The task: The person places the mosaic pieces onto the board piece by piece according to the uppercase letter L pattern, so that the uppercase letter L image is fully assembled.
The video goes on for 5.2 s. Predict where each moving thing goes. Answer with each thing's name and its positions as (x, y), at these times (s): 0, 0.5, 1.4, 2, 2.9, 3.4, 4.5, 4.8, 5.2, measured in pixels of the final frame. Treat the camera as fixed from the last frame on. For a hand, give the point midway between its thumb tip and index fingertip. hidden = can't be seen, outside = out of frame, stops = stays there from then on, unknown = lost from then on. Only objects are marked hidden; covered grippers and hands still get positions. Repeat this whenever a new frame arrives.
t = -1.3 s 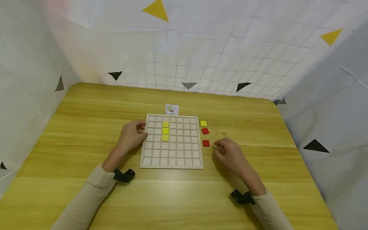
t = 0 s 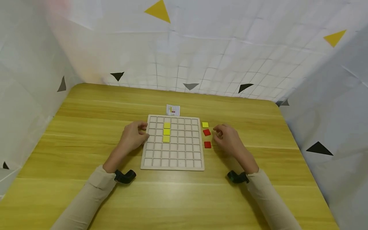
yellow square tile: (205, 125) (205, 125) (205, 125) (205, 125) (214, 127) (217, 129) (219, 133) (220, 138) (218, 144)
right hand: (218, 134) (215, 129) (212, 126) (209, 125) (217, 127) (219, 130) (220, 134) (221, 139) (219, 145)

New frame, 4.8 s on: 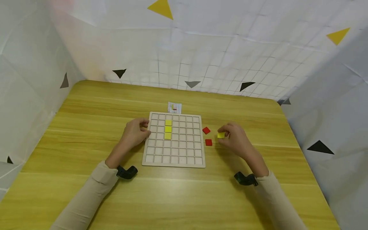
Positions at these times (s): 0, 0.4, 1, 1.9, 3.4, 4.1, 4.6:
yellow square tile: (221, 135) (219, 141) (211, 148) (198, 151) (175, 147) (168, 144) (167, 143)
right hand: (222, 136) (221, 143) (213, 150) (200, 153) (176, 149) (170, 145) (169, 145)

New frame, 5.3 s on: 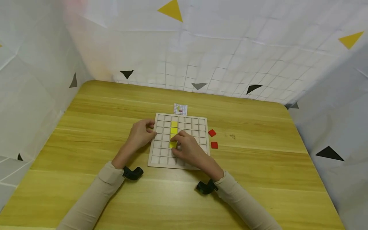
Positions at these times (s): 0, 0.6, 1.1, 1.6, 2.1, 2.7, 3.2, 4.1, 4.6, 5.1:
right hand: (175, 146) (182, 147) (192, 151) (201, 154) (210, 156) (217, 154) (220, 149) stops

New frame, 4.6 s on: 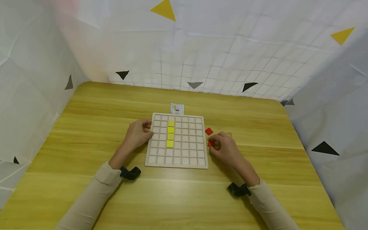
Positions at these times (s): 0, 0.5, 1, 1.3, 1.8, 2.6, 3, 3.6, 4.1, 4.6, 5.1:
red square tile: (211, 143) (213, 144) (213, 142) (210, 142) (198, 142) (189, 143) (184, 144) (179, 144) stops
right hand: (214, 144) (216, 145) (214, 144) (211, 144) (200, 144) (191, 145) (186, 146) (182, 146) stops

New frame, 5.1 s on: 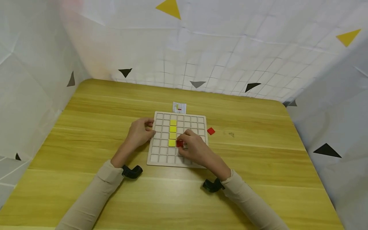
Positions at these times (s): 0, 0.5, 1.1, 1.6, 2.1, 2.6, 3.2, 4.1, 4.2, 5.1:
right hand: (182, 145) (191, 144) (203, 145) (210, 144) (214, 140) (216, 136) (214, 131) stops

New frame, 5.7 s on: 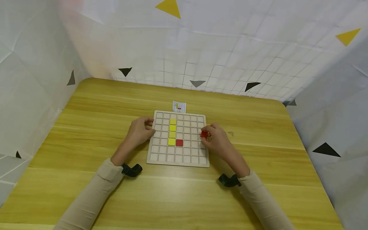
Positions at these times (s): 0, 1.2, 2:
red square tile: (204, 134) (189, 141) (186, 142)
right hand: (206, 135) (191, 143) (189, 144)

